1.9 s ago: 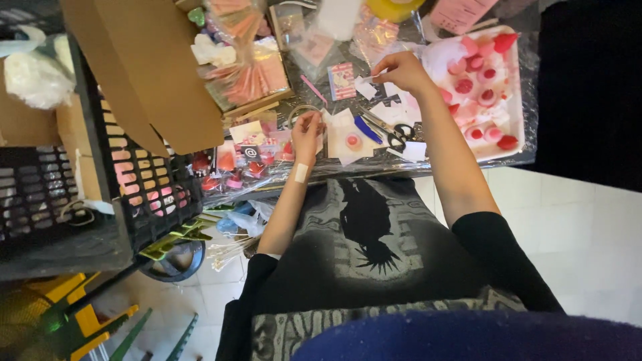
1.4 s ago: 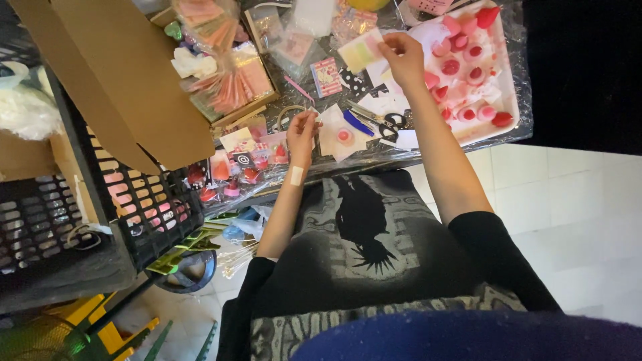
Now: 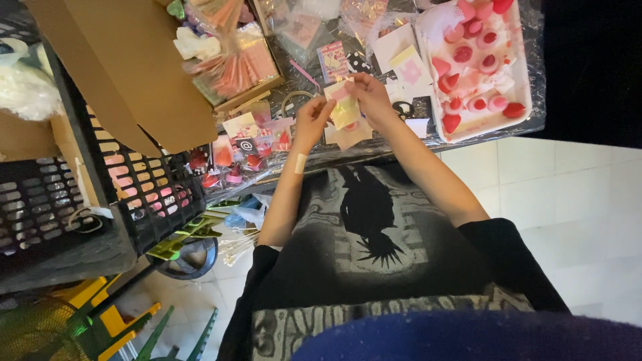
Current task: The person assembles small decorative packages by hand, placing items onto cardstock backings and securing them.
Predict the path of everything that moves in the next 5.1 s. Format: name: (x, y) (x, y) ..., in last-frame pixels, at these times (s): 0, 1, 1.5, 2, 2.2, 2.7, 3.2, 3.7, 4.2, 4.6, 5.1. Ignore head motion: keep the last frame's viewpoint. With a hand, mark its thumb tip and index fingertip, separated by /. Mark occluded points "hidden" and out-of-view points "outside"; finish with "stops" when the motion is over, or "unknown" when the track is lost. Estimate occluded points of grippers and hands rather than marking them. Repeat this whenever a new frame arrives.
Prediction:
pastel striped card: (343, 104) (334, 106) (324, 104) (322, 108) (321, 106) (316, 109) (319, 110) (321, 113) (322, 114) (323, 117) (321, 120)
small black label strip: hidden hidden hidden hidden hidden hidden hidden (397, 71) (415, 63) stops
left hand: (333, 103)/(332, 106) (324, 101)/(324, 106) (314, 100)/(307, 114) (313, 104)/(306, 118) (309, 102)/(302, 117) (305, 106)/(300, 120) (308, 107)/(302, 121) (311, 109)/(305, 123) (312, 110)/(309, 123) (313, 112)/(311, 125) (311, 118)/(308, 132)
right hand: (349, 83)/(347, 78) (365, 83)/(365, 81) (409, 92)/(423, 56) (416, 64)/(419, 58) (425, 59)/(422, 52) (409, 75)/(402, 64) (417, 88)/(422, 83) (399, 69)/(394, 67) (406, 103)/(410, 82) (390, 102)/(403, 86) (414, 57)/(426, 52)

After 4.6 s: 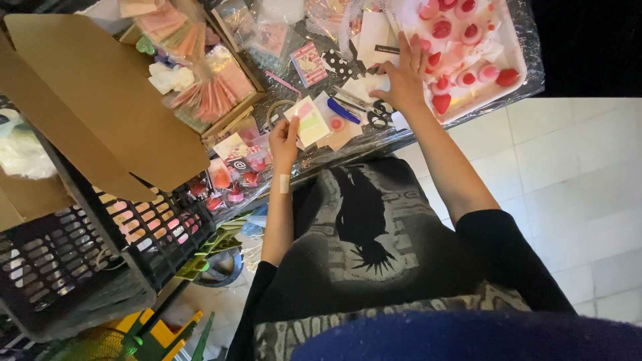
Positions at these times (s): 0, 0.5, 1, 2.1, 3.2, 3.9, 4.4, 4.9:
pastel striped card: (307, 121) (305, 125) (297, 136) (308, 114) (299, 114) (310, 109) stops
pink star card: hidden (382, 51) (377, 40) (403, 55) hidden hidden hidden hidden
blue craft knife: (343, 110) (343, 110) (343, 110) (383, 85) (397, 92) stops
long white printed card: hidden hidden hidden hidden (373, 5) outside stops
plain white backing card: (376, 36) (376, 36) (376, 36) (376, 36) (376, 36) (422, 2) (415, 27) (398, 46)
left hand: (296, 119)/(296, 132) (295, 124)/(295, 138) (285, 140)/(290, 149) (297, 115)/(295, 130) (288, 117)/(294, 124) (298, 111)/(302, 121) stops
right hand: (372, 95)/(383, 76) (389, 44)/(400, 37) (398, 32)/(396, 27) (383, 135)/(372, 111) (390, 55)/(380, 41) (397, 54)/(399, 31) (403, 56)/(406, 29) (391, 72)/(390, 40)

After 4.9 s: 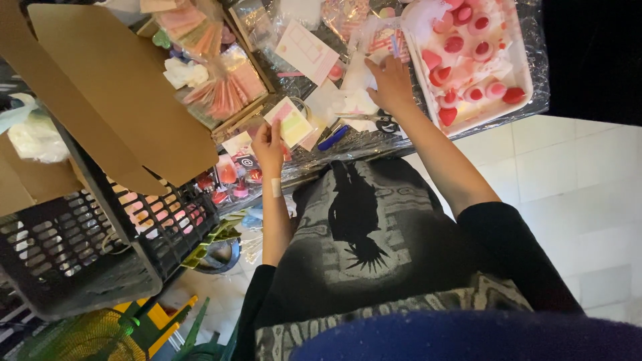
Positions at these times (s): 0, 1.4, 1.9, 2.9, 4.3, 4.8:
pastel striped card: (288, 122) (287, 121) (285, 123) (289, 122) (304, 112) (307, 106)
small round pink ornament: (336, 71) (336, 71) (314, 87) (309, 96) hidden hidden
left hand: (277, 122)/(279, 132) (275, 122)/(276, 133) (274, 124)/(275, 135) (278, 123)/(281, 133) (292, 110)/(288, 123) (294, 104)/(288, 120)
right hand: (368, 90)/(367, 60) (358, 84)/(362, 62) (315, 98)/(316, 79) (337, 72)/(341, 65) outside (395, 8)/outside

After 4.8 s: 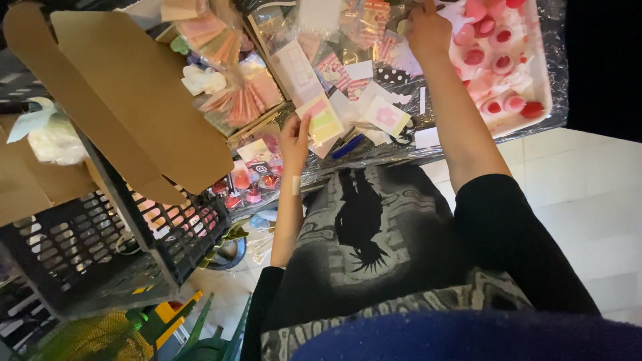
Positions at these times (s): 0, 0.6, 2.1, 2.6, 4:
pastel striped card: (320, 119) (320, 116) (336, 121) stops
round pale green sticker: (404, 27) outside (326, 94) (322, 94) (330, 91)
left hand: (308, 117)/(301, 132) (309, 115)/(305, 129) (324, 114)/(319, 107) (323, 107)/(322, 104) (326, 105)/(325, 99)
right hand: (408, 27)/(415, 17) outside (333, 96)/(335, 86) (331, 102)/(334, 88) (338, 101)/(342, 100)

